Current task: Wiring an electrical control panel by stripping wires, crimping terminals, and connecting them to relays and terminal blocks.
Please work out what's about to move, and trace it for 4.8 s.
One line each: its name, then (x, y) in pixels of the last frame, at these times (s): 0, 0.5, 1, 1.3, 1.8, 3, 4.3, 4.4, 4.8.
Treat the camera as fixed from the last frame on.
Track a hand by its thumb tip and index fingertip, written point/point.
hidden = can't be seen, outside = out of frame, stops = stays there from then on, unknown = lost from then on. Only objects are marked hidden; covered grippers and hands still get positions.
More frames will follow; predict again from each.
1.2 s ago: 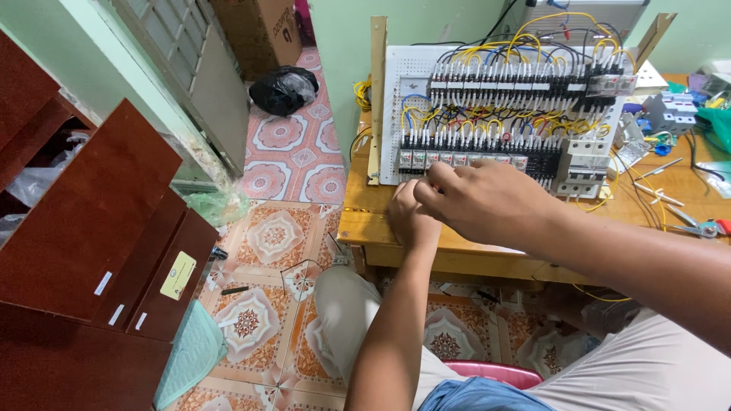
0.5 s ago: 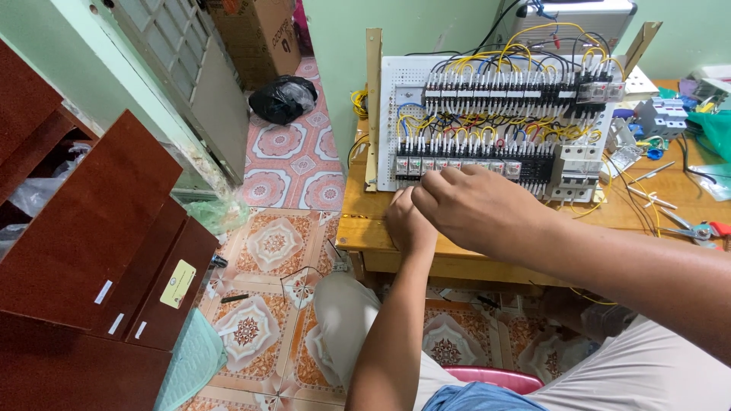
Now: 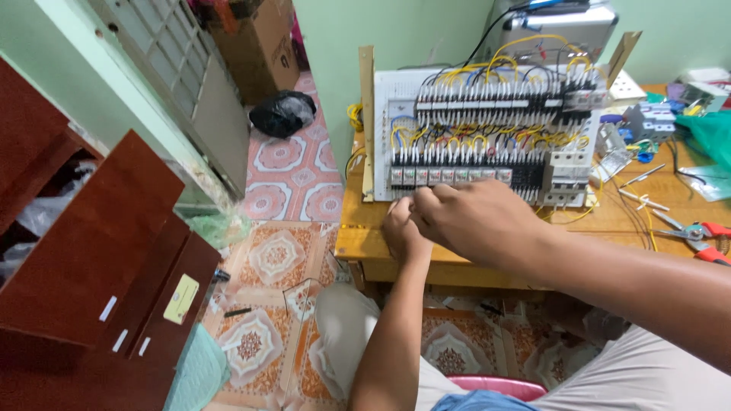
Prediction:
screwdriver with orange and blue handle: hidden (670, 290) outside outside outside stops
loose yellow wire: (652, 232) (652, 232) (652, 232) (652, 232) (652, 232) (630, 275) (661, 258) (652, 258) (639, 251)
left hand: (422, 210)/(421, 213) (416, 205)/(416, 202) (421, 218)/(419, 216) (479, 233)/(475, 230) (588, 323)/(574, 299) (500, 261)/(516, 245) (607, 280)/(604, 261) (601, 284)/(608, 264) (581, 277)/(584, 275)
right hand: (423, 215)/(441, 210) (726, 285)/(709, 278) outside outside outside (578, 293)/(559, 293) (594, 279)/(589, 281) (595, 279)/(592, 282) (697, 266)/(709, 256)

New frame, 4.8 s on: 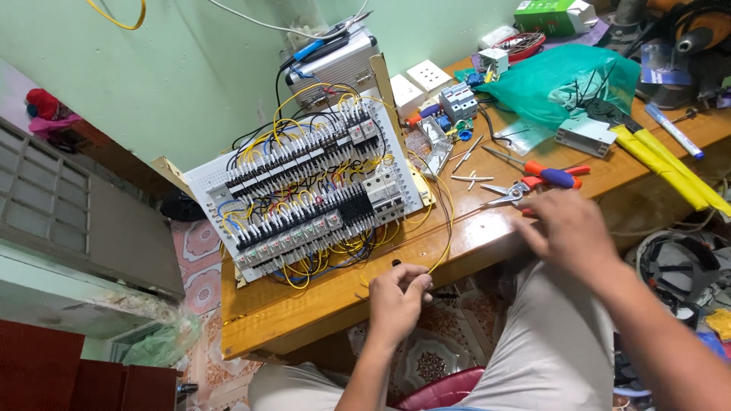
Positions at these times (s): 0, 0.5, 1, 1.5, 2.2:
red-handled wire stripper pliers: (523, 194) (537, 206) (574, 187) (510, 274) (450, 284)
loose yellow wire: (448, 242) (445, 234) (445, 231) (441, 226) (449, 231)
left hand: (427, 278)/(430, 274) (421, 267)/(424, 271) (421, 265)/(424, 270) (418, 258)/(420, 263) (427, 265)/(434, 268)
right hand: (511, 224)/(521, 209) (560, 223)/(544, 208) (578, 217)/(583, 194) (501, 294)/(492, 239) (443, 302)/(426, 267)

